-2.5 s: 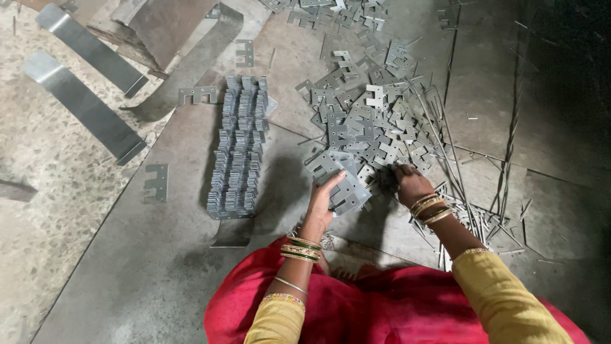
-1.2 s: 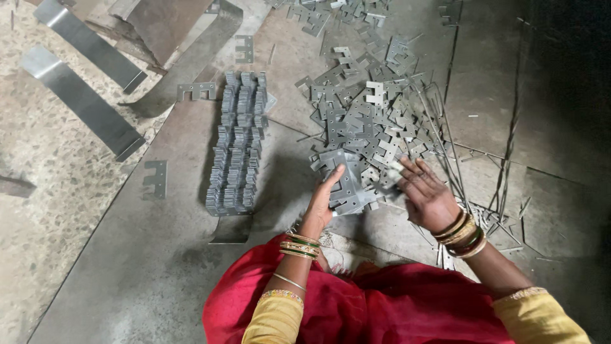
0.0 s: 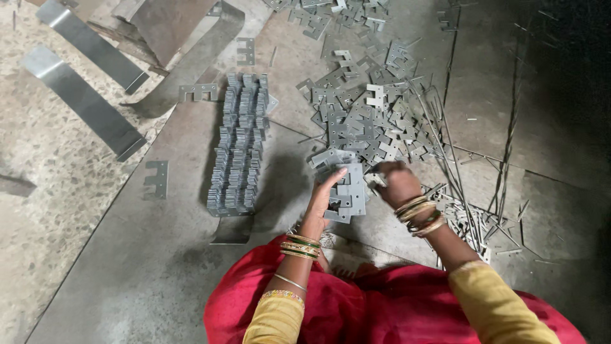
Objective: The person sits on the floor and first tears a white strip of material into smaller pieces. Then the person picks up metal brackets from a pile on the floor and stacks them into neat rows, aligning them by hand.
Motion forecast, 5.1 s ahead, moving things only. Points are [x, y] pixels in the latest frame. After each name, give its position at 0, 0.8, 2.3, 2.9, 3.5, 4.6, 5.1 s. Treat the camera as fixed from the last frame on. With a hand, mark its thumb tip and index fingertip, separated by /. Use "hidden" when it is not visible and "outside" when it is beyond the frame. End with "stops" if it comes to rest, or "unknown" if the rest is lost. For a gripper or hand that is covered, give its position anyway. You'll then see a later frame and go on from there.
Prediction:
left hand: [343, 172]/[346, 167] [342, 175]/[341, 166] [350, 177]/[347, 168] [344, 169]/[347, 167] [352, 182]/[349, 174] [350, 176]/[347, 169] [346, 173]/[345, 171]
right hand: [375, 186]/[381, 173] [382, 202]/[380, 191] [393, 196]/[389, 186] [395, 183]/[392, 172] [408, 212]/[409, 206] [415, 211]/[416, 203] [373, 204]/[376, 199]

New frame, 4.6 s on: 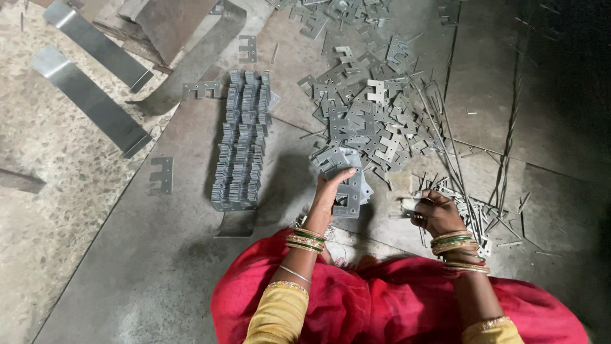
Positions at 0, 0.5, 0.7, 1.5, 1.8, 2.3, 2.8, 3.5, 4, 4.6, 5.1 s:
small stack of E-shaped metal plates: [344, 182] [344, 184] [344, 185] [378, 214] [379, 223] [361, 204] [365, 204] [371, 204] [369, 205] [372, 204] [365, 209]
left hand: [353, 170]/[349, 164] [349, 167]/[348, 165] [348, 166]/[347, 163] [356, 219]/[363, 199] [363, 229]/[369, 215] [361, 187]/[350, 192] [341, 171]/[355, 188] [341, 173]/[359, 172] [348, 174]/[362, 170] [347, 170]/[362, 171] [368, 179]/[360, 173]
right hand: [417, 205]/[419, 197] [376, 198]/[379, 193] [386, 197]/[388, 190] [382, 228]/[406, 198] [375, 238]/[387, 200] [367, 221]/[378, 199] [370, 219]/[389, 186] [370, 219]/[395, 187] [365, 223]/[393, 185] [368, 220]/[394, 189] [362, 225]/[370, 194]

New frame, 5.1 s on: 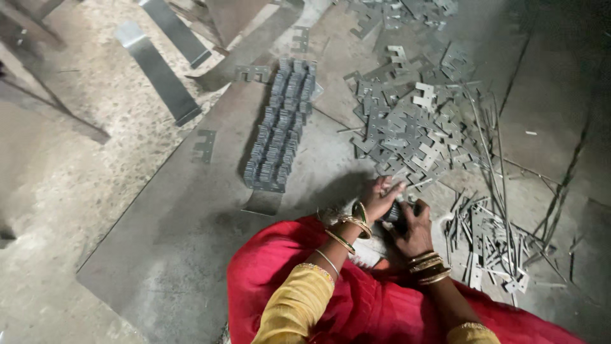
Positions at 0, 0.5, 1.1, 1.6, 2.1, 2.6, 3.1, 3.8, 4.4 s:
small stack of E-shaped metal plates: [394, 214] [389, 207] [392, 204] [394, 203] [344, 177] [274, 168] [287, 180] [282, 178] [282, 178]
long row of stacked E-shaped plates: [282, 125] [282, 125] [282, 125] [282, 125] [282, 125] [282, 125] [282, 125] [288, 109] [286, 102]
left hand: [403, 184]/[396, 178] [272, 178]/[263, 144] [275, 188]/[259, 144] [274, 186]/[256, 138] [286, 165]/[263, 120] [254, 144]/[263, 136] [275, 150]/[266, 133] [258, 112]/[265, 107] [252, 64]/[269, 61]
right hand: [388, 228]/[402, 199] [393, 228]/[403, 197] [392, 226]/[401, 193] [392, 223]/[401, 193] [337, 197]/[347, 171] [281, 179]/[280, 146] [288, 163]/[310, 151] [317, 129]/[333, 120] [326, 89]/[339, 82]

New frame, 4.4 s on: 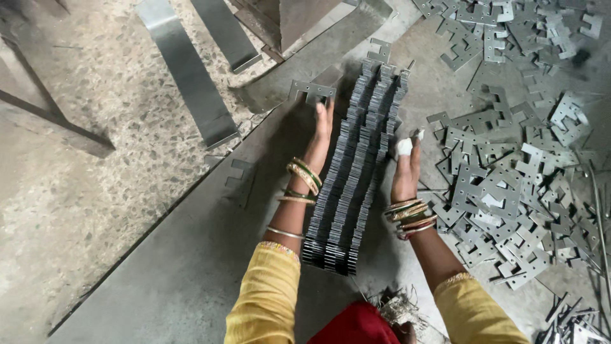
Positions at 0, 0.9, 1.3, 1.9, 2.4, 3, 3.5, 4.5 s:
long row of stacked E-shaped plates: [355, 164] [355, 162] [352, 160] [351, 165] [350, 165] [347, 175] [357, 174] [357, 168]
left hand: [319, 109]/[333, 100] [340, 51]/[341, 51] [345, 47]/[350, 47] [347, 45]/[360, 54] [338, 53]/[346, 54] [338, 96]/[338, 86] [307, 287]/[306, 253] [312, 265]/[303, 244]
right hand: [405, 148]/[416, 136] [414, 80]/[406, 71] [395, 80]/[392, 72] [397, 75]/[399, 68] [414, 98]/[419, 83] [371, 140]/[398, 118] [366, 297]/[361, 250] [352, 280]/[335, 252]

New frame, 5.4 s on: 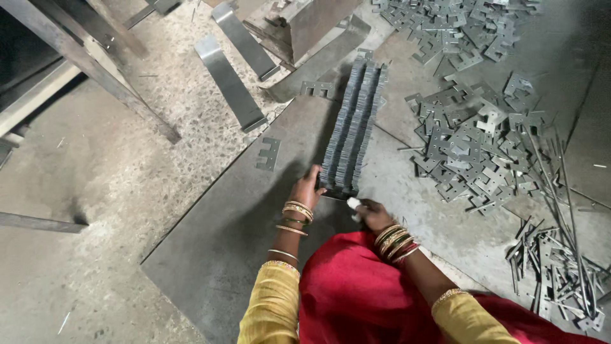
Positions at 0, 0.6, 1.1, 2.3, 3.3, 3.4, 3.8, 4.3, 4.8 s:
bunch of long thin metal rods: [556, 201] [556, 201] [556, 201] [553, 207] [459, 109] [445, 104] [481, 174] [554, 149] [499, 179]
left hand: [324, 190]/[317, 170] [305, 194]/[313, 170] [442, 242]/[433, 227] [311, 243]/[300, 226] [435, 231]/[430, 207] [433, 231]/[428, 208] [431, 233]/[427, 210] [431, 235]/[427, 213] [435, 241]/[432, 219]
right hand: [356, 205]/[356, 198] [484, 245]/[483, 249] [455, 179]/[449, 174] [573, 271]/[587, 264] [474, 159]/[485, 138] [462, 152]/[469, 133] [531, 231]/[528, 216] [545, 183]/[567, 171] [486, 249]/[503, 233]

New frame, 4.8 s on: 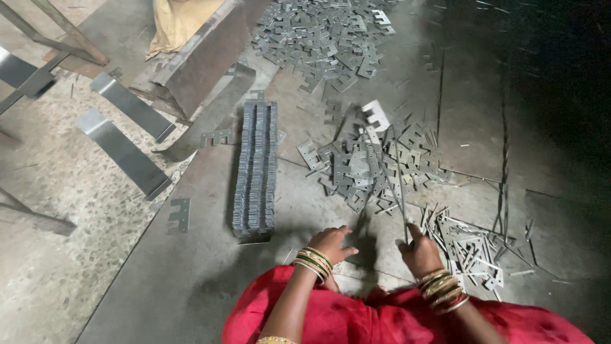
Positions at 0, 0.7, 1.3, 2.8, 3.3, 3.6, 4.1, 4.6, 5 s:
bunch of long thin metal rods: [396, 177] [421, 195] [448, 214] [352, 97] [389, 166] [400, 155] [390, 199] [460, 199] [473, 173]
left hand: [355, 252]/[349, 231] [355, 251]/[350, 231] [363, 261]/[356, 237] [360, 241]/[353, 224] [360, 248]/[353, 229] [361, 246]/[354, 228] [358, 246]/[350, 226] [344, 232]/[343, 224] [350, 233]/[354, 226]
right hand: [400, 243]/[409, 224] [431, 253]/[436, 233] [452, 270]/[459, 250] [362, 137]/[370, 123] [409, 227]/[414, 211] [422, 226]/[427, 206] [441, 249]/[439, 232] [476, 244]/[485, 227] [440, 223]/[461, 203]

